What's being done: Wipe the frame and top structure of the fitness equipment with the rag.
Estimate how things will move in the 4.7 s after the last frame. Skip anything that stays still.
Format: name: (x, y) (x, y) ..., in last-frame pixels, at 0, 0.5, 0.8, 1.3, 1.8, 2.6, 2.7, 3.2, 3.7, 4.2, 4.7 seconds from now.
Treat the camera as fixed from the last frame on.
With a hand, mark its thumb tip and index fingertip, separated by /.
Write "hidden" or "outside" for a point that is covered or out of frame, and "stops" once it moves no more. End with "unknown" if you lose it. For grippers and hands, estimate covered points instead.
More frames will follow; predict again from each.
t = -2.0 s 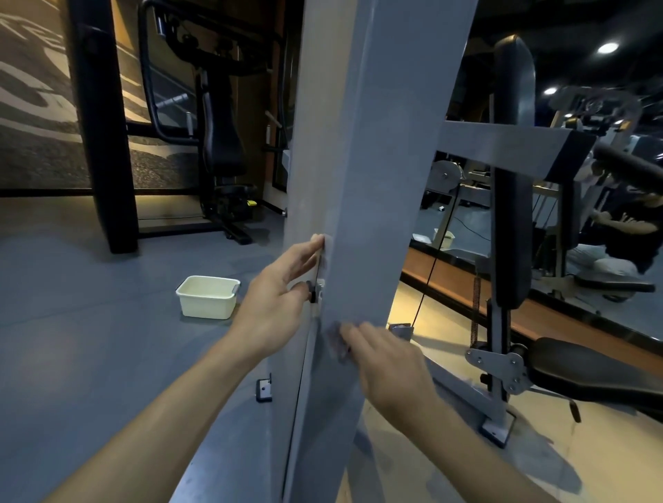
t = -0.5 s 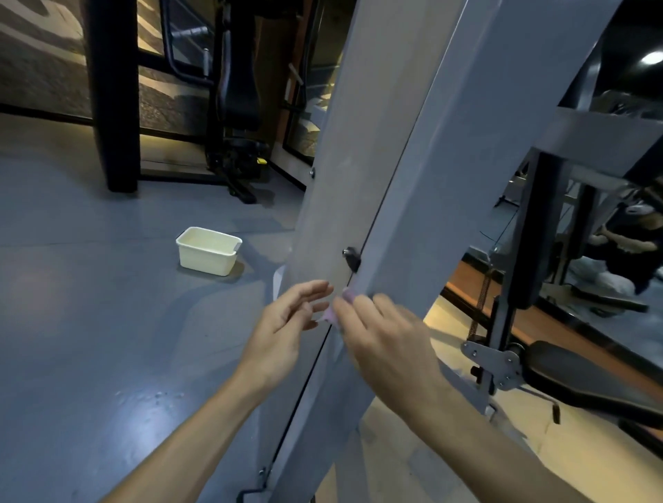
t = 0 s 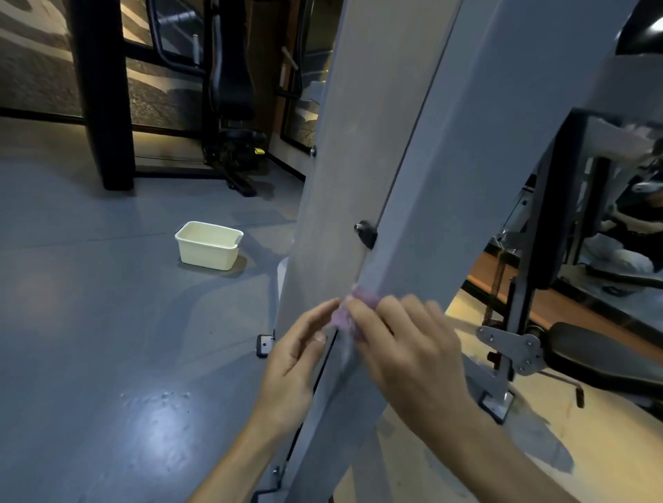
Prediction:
purple rag: (350, 310) (340, 348) (353, 321) (348, 337) (395, 317) (446, 318) (442, 314) (444, 332) (406, 369) (385, 386) (355, 417)
left hand: (323, 333)/(333, 303) (341, 353)/(337, 319) (335, 351)/(341, 319) (319, 343)/(334, 317) (329, 350)/(337, 315) (336, 359)/(344, 322) (343, 355)/(343, 321) (335, 357)/(344, 322) (335, 359)/(341, 325) (313, 367)/(332, 342) (311, 374)/(329, 348)
right hand: (361, 306)/(364, 298) (354, 343)/(351, 334) (365, 322)/(356, 307) (358, 341)/(347, 325) (407, 320)/(410, 302) (448, 324)/(456, 307) (443, 326)/(452, 305) (444, 340)/(441, 323) (413, 378)/(414, 361) (391, 397)/(392, 377) (358, 426)/(360, 406)

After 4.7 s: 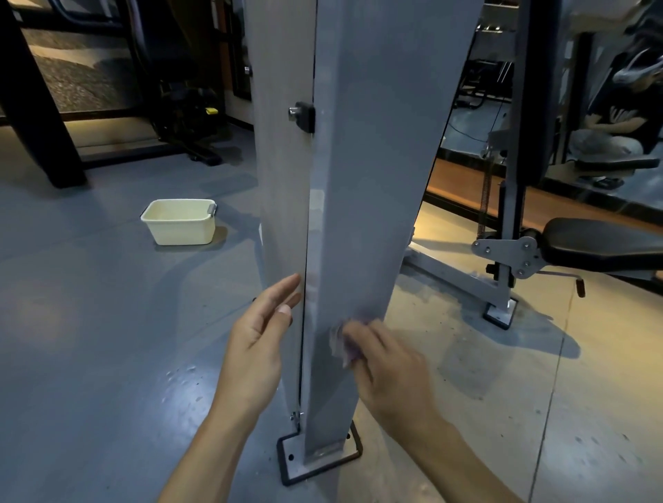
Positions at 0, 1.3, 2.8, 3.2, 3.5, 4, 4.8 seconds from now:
purple rag: (343, 343) (291, 309) (301, 297) (301, 353) (306, 356) (305, 389) (296, 427)
left hand: (285, 309)/(299, 278) (250, 300)/(267, 272) (267, 280)/(281, 260) (278, 292)/(290, 267) (286, 308)/(292, 270) (282, 330)/(288, 281) (295, 434)/(313, 430)
right hand: (349, 352)/(346, 330) (298, 307)/(300, 301) (308, 293)/(301, 285) (301, 353)/(303, 344) (301, 363)/(301, 350) (310, 394)/(300, 379) (298, 438)/(292, 412)

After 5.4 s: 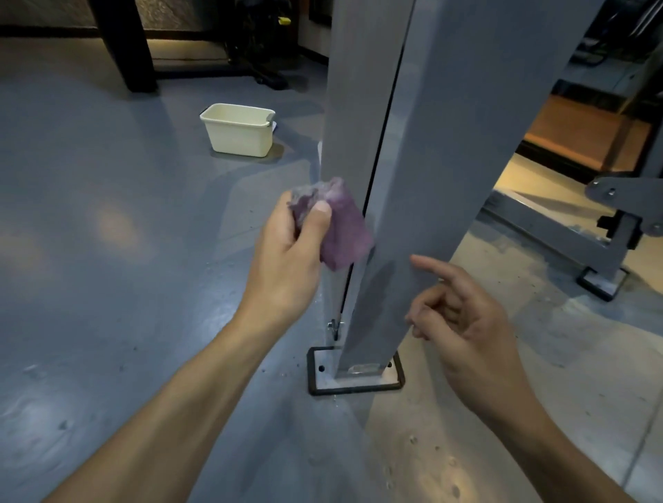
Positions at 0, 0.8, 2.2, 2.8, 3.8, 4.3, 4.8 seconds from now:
purple rag: (336, 223) (342, 308) (543, 57) (405, 226) (434, 224) (422, 271) (410, 308)
left hand: (325, 204)/(332, 202) (351, 282)/(347, 291) (357, 234)/(367, 245) (340, 253)/(356, 258) (347, 266)/(364, 264) (352, 271)/(368, 265) (351, 284)/(364, 257)
right hand: (413, 309)/(412, 263) (409, 325)/(404, 300) (511, 95)/(547, 78) (414, 222)/(429, 241) (436, 218)/(448, 239) (425, 270)/(441, 280) (412, 315)/(421, 310)

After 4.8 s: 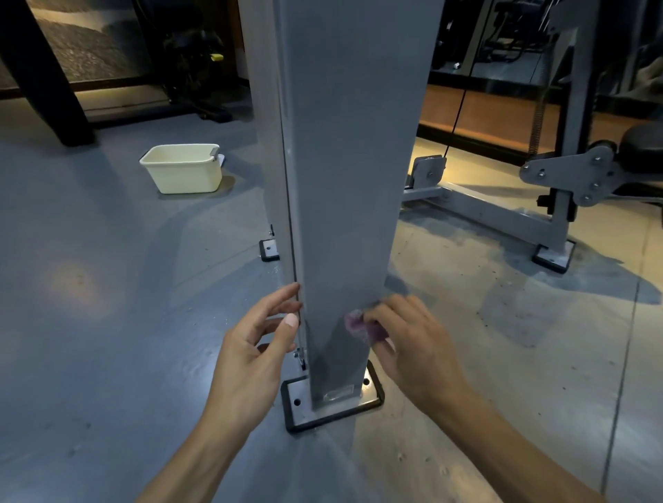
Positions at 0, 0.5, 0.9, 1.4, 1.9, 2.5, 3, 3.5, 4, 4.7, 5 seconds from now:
purple rag: (363, 326) (361, 348) (372, 312) (364, 396) (356, 403) (334, 389) (327, 376) (355, 371) (346, 351) (290, 387) (301, 352)
left hand: (293, 315)/(299, 285) (294, 324)/(296, 288) (288, 324)/(297, 291) (290, 323)/(297, 291) (283, 332)/(297, 307) (281, 331)/(298, 307) (262, 327)/(279, 305) (277, 328)/(296, 305) (276, 335)/(290, 315) (283, 384)/(288, 376) (298, 348)/(301, 354)
right hand: (367, 332)/(372, 326) (370, 366)/(372, 359) (371, 323)/(383, 325) (362, 387)/(369, 391) (360, 398)/(361, 402) (338, 382)/(333, 386) (335, 370)/(319, 378) (356, 356)/(359, 363) (351, 341)/(344, 350) (341, 372)/(330, 395) (346, 376)/(337, 391)

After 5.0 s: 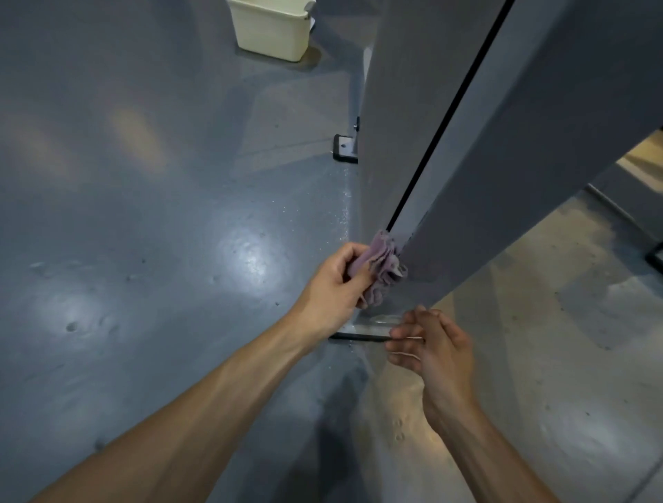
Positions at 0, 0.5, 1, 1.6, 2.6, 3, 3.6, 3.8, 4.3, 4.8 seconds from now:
purple rag: (379, 267) (354, 297) (351, 301) (384, 315) (439, 339) (451, 333) (421, 301) (437, 276) (442, 286) (463, 283)
left hand: (377, 261)/(378, 269) (345, 296)/(343, 304) (351, 310)/(347, 309) (380, 311)/(370, 320) (410, 337)/(427, 332) (401, 323)/(430, 312) (405, 323)/(445, 308) (405, 323)/(443, 309) (404, 321)/(446, 310) (412, 319)/(439, 305)
right hand: (417, 308)/(404, 320) (414, 307)/(401, 318) (443, 322)/(430, 334) (458, 341)/(448, 349) (448, 319)/(435, 329) (458, 326)/(451, 333) (422, 307)/(412, 314) (441, 276)/(432, 287) (449, 281)/(442, 296) (465, 266)/(461, 277)

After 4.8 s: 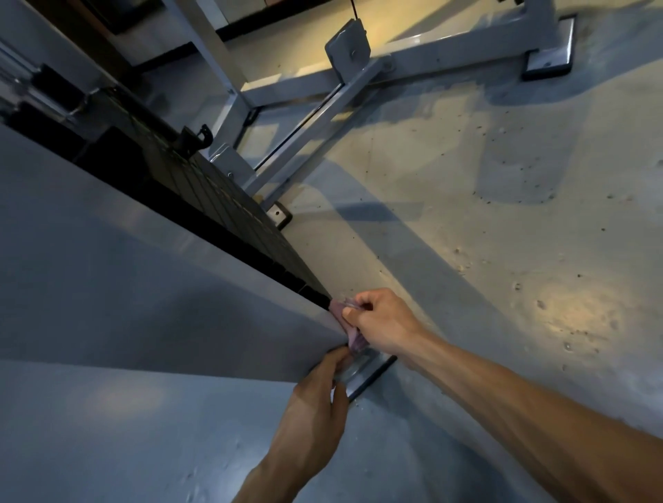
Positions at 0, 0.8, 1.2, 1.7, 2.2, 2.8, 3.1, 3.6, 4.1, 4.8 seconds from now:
purple rag: (348, 320) (247, 245) (201, 223) (77, 149) outside hidden hidden hidden hidden hidden
left hand: (341, 381)/(352, 349) (247, 391)/(257, 323) outside/(105, 374) outside outside/(1, 305) unknown
right hand: (340, 306)/(341, 321) (256, 243)/(247, 261) (204, 225)/(207, 238) (81, 130)/(95, 162) outside unknown

